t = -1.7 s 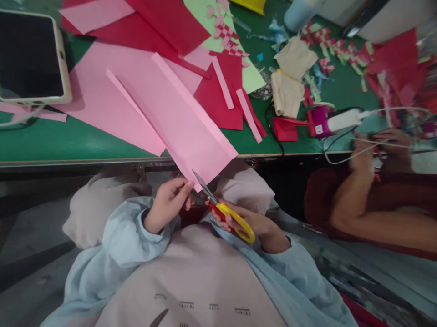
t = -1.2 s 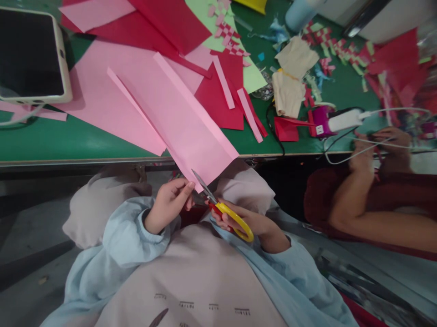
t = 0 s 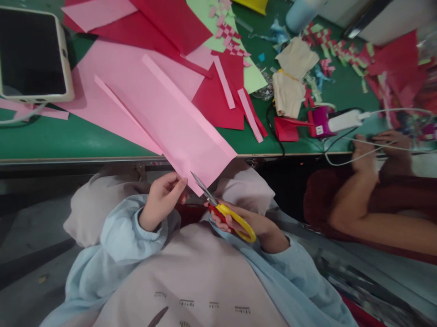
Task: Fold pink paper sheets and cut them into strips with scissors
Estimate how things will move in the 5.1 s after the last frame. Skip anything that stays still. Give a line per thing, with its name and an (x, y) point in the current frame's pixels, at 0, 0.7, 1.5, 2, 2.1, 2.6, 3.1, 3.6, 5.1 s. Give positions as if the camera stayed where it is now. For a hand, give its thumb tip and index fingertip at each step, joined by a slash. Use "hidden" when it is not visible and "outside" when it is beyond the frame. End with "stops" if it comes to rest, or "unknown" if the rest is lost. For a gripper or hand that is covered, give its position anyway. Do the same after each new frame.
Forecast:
folded pink paper sheet: (169, 124) (173, 126) (175, 128) (175, 128) (179, 130) (179, 130) (179, 131) (182, 132) (177, 136)
left hand: (188, 179)/(186, 191) (190, 181)/(187, 193) (190, 182)/(187, 196) (191, 182)/(187, 197) (192, 184)/(188, 198) (193, 185)/(189, 199) (192, 185)/(189, 199) (194, 187)/(190, 200) (186, 181)/(183, 198)
right hand: (223, 217)/(220, 221) (220, 216)/(223, 222) (219, 215)/(221, 220) (220, 219)/(219, 220) (222, 218)/(220, 221) (221, 219)/(218, 221) (221, 200)/(215, 220) (218, 213)/(217, 220) (217, 221)/(216, 219)

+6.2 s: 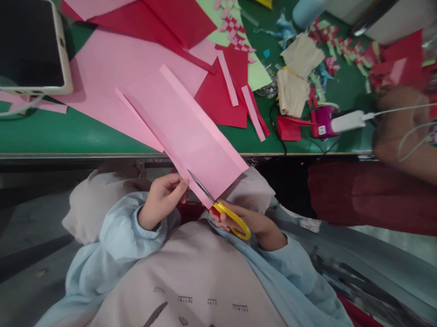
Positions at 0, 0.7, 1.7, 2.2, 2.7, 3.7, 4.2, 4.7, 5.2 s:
folded pink paper sheet: (182, 134) (187, 137) (187, 136) (188, 135) (186, 135) (179, 135) (184, 138) (188, 137) (193, 140)
yellow and red handled scissors: (214, 203) (214, 203) (212, 201) (212, 201) (214, 206) (257, 217) (243, 209) (230, 202) (220, 205)
left hand: (190, 179)/(186, 197) (192, 182)/(189, 200) (194, 183)/(189, 200) (195, 182)/(188, 200) (196, 182)/(189, 196) (185, 170)/(182, 185) (184, 172)/(180, 188) (185, 174)/(180, 188) (191, 175)/(184, 191)
right hand: (221, 201)/(217, 219) (222, 211)/(216, 223) (218, 212)/(212, 217) (217, 213)/(214, 220) (214, 218)/(212, 217) (271, 234)/(249, 221) unknown

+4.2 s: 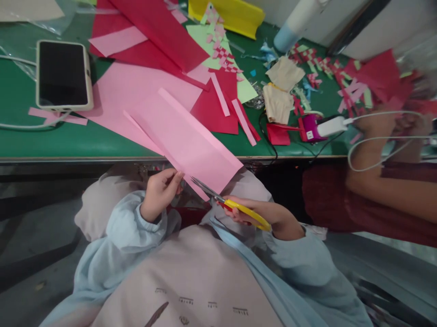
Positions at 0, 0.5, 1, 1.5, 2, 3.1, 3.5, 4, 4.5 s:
folded pink paper sheet: (183, 144) (187, 143) (191, 145) (192, 148) (192, 146) (191, 149) (191, 147) (192, 148) (187, 148)
yellow and red handled scissors: (238, 207) (226, 201) (216, 202) (213, 200) stops
left hand: (184, 173)/(179, 188) (184, 175)/(180, 188) (189, 176)/(183, 191) (191, 178)/(185, 192) (191, 178)/(185, 193) (192, 178)/(186, 194) (193, 180)/(187, 196) (193, 180)/(187, 195) (187, 176)/(182, 191)

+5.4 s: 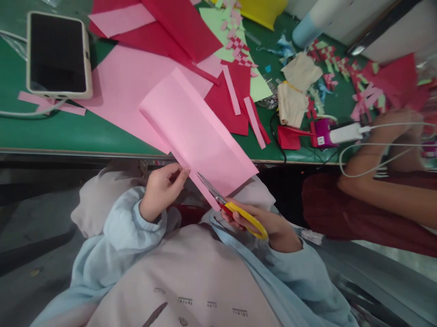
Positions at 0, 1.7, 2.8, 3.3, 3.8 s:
folded pink paper sheet: (196, 136) (209, 136) (204, 124) stops
yellow and red handled scissors: (225, 203) (224, 190) (226, 180) stops
left hand: (189, 170)/(181, 184) (193, 129)/(194, 111) (193, 140)/(203, 116) (194, 142)/(198, 129) (180, 137)/(174, 145)
right hand: (231, 212)/(230, 219) (232, 197)/(214, 196) (235, 188)/(218, 192) stops

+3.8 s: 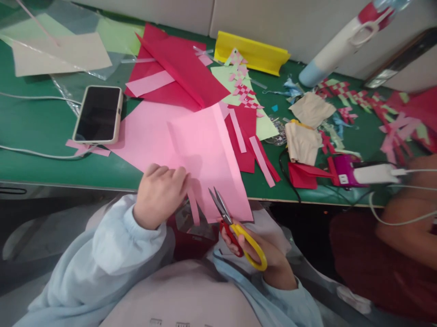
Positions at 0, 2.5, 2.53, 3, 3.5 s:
folded pink paper sheet: (209, 162) (210, 170) (210, 171) (209, 173) (211, 179)
yellow and red handled scissors: (229, 222) (227, 230) (226, 231) (219, 235) (213, 236)
left hand: (185, 176)/(179, 183) (191, 204)/(182, 216) (192, 204)/(182, 215) (194, 201)/(191, 211) (197, 211)/(191, 224)
right hand: (238, 237)/(220, 230) (230, 243)/(215, 234) (230, 243)/(215, 234) (222, 249)/(224, 258) (215, 247)/(209, 251)

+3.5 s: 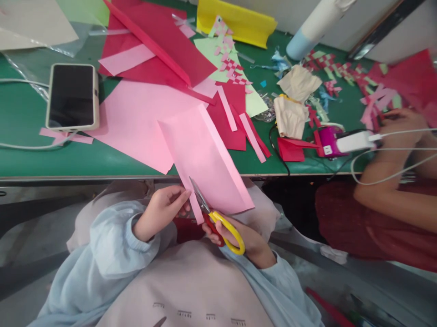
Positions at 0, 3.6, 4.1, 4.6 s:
folded pink paper sheet: (203, 160) (201, 164) (199, 164) (201, 169)
left hand: (192, 191)/(187, 205) (188, 191)/(181, 207) (189, 192)/(183, 208) (184, 188)/(180, 203)

